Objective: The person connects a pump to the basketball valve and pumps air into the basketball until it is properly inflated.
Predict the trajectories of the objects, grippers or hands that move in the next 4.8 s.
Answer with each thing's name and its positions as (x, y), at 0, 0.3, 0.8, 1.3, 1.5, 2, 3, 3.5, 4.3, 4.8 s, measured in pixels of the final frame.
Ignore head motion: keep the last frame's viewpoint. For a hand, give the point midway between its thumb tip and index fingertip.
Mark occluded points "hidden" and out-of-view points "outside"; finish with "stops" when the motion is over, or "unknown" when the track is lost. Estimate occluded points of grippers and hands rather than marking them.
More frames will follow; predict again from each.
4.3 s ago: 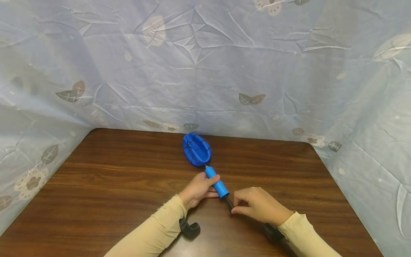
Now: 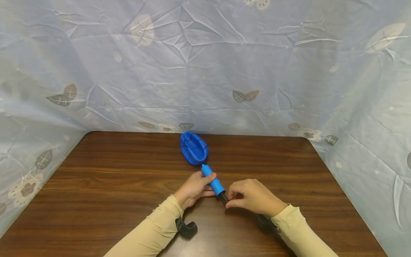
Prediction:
right hand: (227, 204) (226, 200) (226, 204) (229, 212) (229, 216) (227, 209) (225, 202) (228, 217) (225, 200) (224, 203)

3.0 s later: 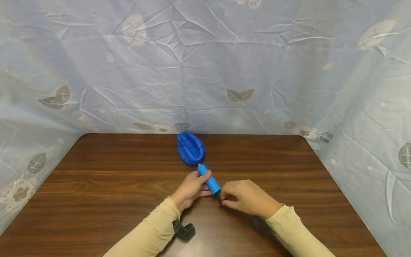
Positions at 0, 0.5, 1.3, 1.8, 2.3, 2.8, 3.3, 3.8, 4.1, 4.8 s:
right hand: (221, 202) (224, 217) (221, 200) (221, 203) (225, 214) (226, 211) (221, 199) (222, 201) (223, 207) (224, 220)

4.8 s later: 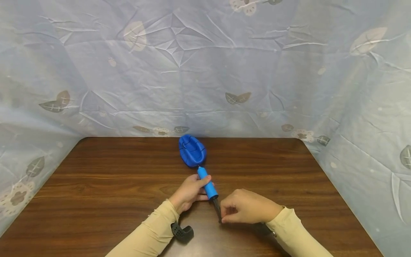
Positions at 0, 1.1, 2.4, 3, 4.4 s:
right hand: (223, 220) (220, 206) (220, 207) (218, 207) (218, 210)

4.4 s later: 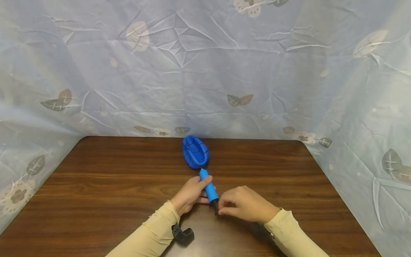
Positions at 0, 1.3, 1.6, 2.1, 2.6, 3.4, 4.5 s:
right hand: (219, 211) (225, 221) (222, 217) (219, 205) (220, 210) (220, 212) (221, 219)

